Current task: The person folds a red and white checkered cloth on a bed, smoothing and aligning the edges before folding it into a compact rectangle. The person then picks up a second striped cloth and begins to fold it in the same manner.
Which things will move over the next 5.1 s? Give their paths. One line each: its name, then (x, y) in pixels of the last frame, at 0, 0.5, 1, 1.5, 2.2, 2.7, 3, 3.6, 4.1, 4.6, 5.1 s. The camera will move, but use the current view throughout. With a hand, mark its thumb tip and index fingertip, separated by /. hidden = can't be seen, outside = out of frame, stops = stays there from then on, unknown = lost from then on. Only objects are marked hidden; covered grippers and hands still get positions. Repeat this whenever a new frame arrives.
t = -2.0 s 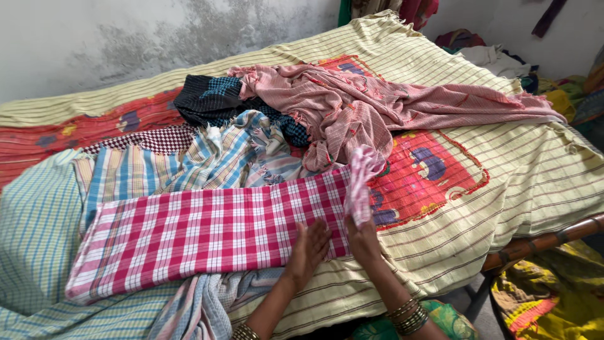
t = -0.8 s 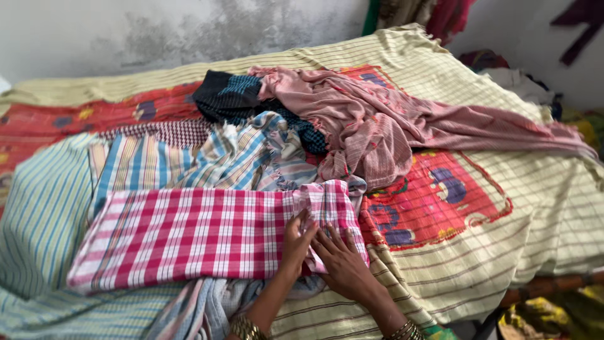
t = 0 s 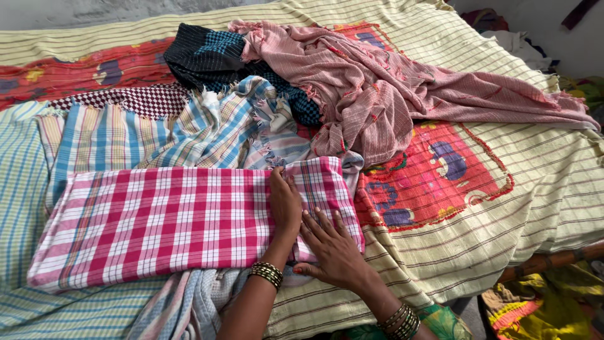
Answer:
left hand: (290, 176)/(281, 168) (288, 173)/(284, 166) (341, 203)/(339, 187) (350, 191)/(344, 166) (343, 178)/(347, 163) (320, 189)/(301, 165) (311, 191)/(296, 169) (303, 237)/(291, 210) (308, 237)/(294, 211) (310, 237)/(297, 210) (307, 235)/(290, 205)
right hand: (294, 269)/(300, 220) (309, 233)/(326, 195) (309, 233)/(316, 199) (306, 228)/(321, 196) (307, 230)/(326, 197) (305, 234)/(323, 196) (310, 227)/(321, 196) (304, 241)/(309, 209) (297, 213)/(306, 180) (320, 194)/(337, 167) (336, 204)/(350, 191)

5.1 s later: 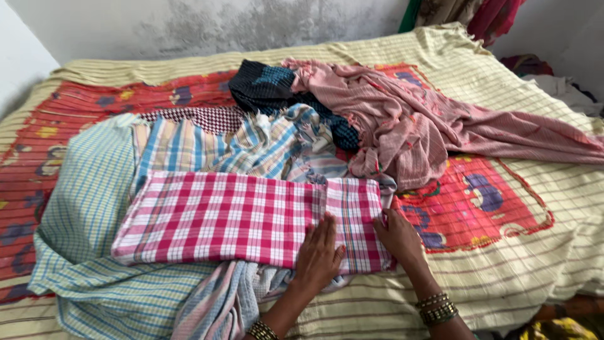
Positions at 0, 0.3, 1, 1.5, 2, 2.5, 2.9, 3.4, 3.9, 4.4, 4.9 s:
red and white checkered cloth: (253, 219) (257, 217) (278, 218) (287, 216) (271, 217) (270, 216) (266, 216) (265, 215) (264, 215) stops
left hand: (345, 246)/(331, 217) (353, 248)/(332, 212) (369, 265)/(347, 218) (344, 266)/(358, 227) (333, 223)/(332, 211) (326, 225)/(311, 200) (314, 233)/(310, 211) (310, 233)/(305, 213) (310, 232)/(304, 211) (309, 250)/(306, 218) (301, 246)/(306, 217)
right hand: (373, 221)/(387, 211) (368, 225)/(382, 208) (396, 231)/(402, 205) (410, 218)/(427, 190) (347, 237)/(378, 203) (335, 257)/(327, 229) (328, 262)/(322, 235) (329, 257)/(320, 240) (327, 256)/(319, 243) (320, 256)/(316, 247) (332, 232)/(325, 213)

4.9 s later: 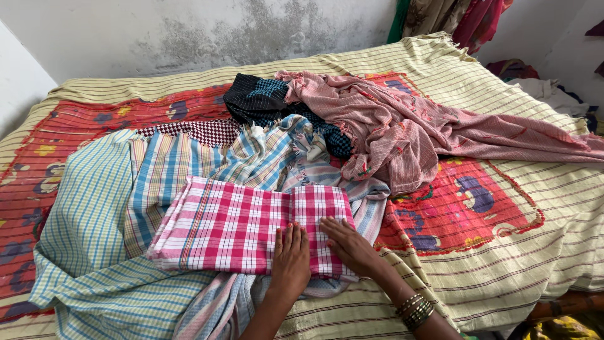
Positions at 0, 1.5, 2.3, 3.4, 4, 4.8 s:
red and white checkered cloth: (255, 229) (261, 229) (270, 226) (235, 226) stops
left hand: (297, 257)/(301, 228) (309, 249)/(303, 227) (339, 274)/(320, 227) (277, 229)/(256, 195) (257, 235)/(242, 202) (256, 232)/(250, 208)
right hand: (327, 242)/(320, 223) (340, 256)/(357, 228) (342, 247)/(362, 217) (295, 283)/(287, 246) (293, 286)/(292, 246) (307, 274)/(297, 237)

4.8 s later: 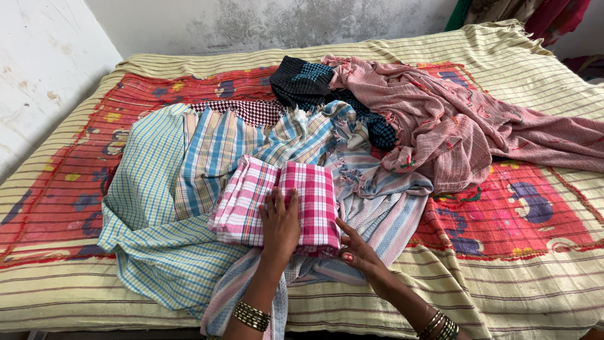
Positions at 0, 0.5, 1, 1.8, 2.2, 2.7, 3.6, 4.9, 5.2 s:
red and white checkered cloth: (277, 203) (277, 205) (289, 204) (324, 209) (327, 212) (353, 212) (534, 212) (525, 222) (525, 222)
pale pink and blue striped cloth: (368, 219) (368, 219) (368, 219) (368, 219) (368, 219) (368, 219) (365, 205) (336, 225) (339, 208)
left hand: (296, 211)/(292, 188) (345, 273)/(329, 209) (308, 229)/(296, 204) (303, 215)/(258, 203) (317, 225)/(292, 201) (335, 228)/(324, 207) (381, 282)/(385, 248) (375, 255)/(362, 241) (352, 226)/(343, 220)
right hand: (346, 257)/(337, 221) (365, 241)/(347, 219) (367, 247)/(350, 215) (373, 238)/(352, 219) (367, 242)/(349, 220) (359, 247)/(368, 211) (525, 242)/(552, 218) (386, 246)/(372, 231) (379, 243)/(377, 229)

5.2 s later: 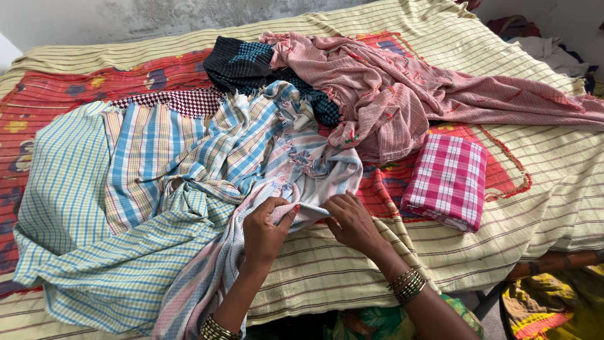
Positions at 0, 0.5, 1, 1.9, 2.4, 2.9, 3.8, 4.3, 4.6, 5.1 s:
pale pink and blue striped cloth: (278, 194) (287, 198) (290, 196) (267, 209) (296, 204) (282, 191) (235, 199) (243, 182) (244, 183) (260, 185)
left hand: (296, 209)/(287, 204) (283, 198)/(270, 197) (279, 208)/(283, 195) (310, 235)/(311, 207) (280, 269)/(276, 212) (212, 209)/(216, 176) (328, 229)/(312, 198) (267, 200)/(262, 191) (270, 205)/(263, 197) (192, 178)/(184, 181)
right hand: (327, 221)/(324, 207) (355, 194)/(359, 187) (343, 216)/(342, 204) (328, 224)/(328, 211) (388, 172)/(391, 168) (401, 170)/(403, 170) (334, 210)/(338, 204) (334, 225)/(319, 213) (362, 210)/(356, 198) (369, 203)/(377, 191)

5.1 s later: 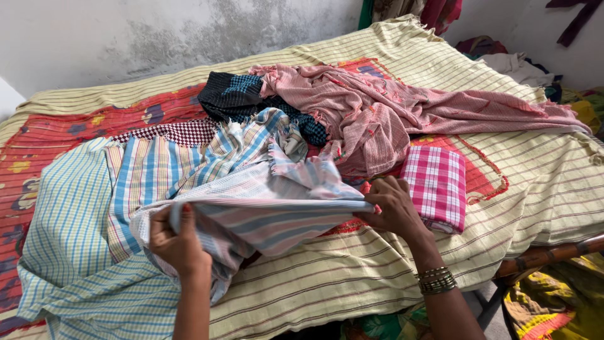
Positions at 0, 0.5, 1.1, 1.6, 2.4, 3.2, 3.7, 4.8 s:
pale pink and blue striped cloth: (250, 208) (233, 213) (239, 219) (248, 216) (233, 216) (231, 225) (243, 218) (235, 208)
left hand: (188, 207)/(180, 210) (294, 227)/(281, 209) (332, 275)/(322, 273) (328, 263)/(316, 261) (310, 235)/(303, 226) (320, 248)/(315, 239) (327, 254)/(320, 247) (310, 239)/(305, 230)
right hand: (358, 219)/(364, 207) (320, 235)/(323, 224) (323, 259)/(334, 244) (373, 192)/(363, 192) (314, 263)/(309, 252) (314, 256)/(314, 237) (372, 189)/(375, 192) (314, 249)/(310, 220)

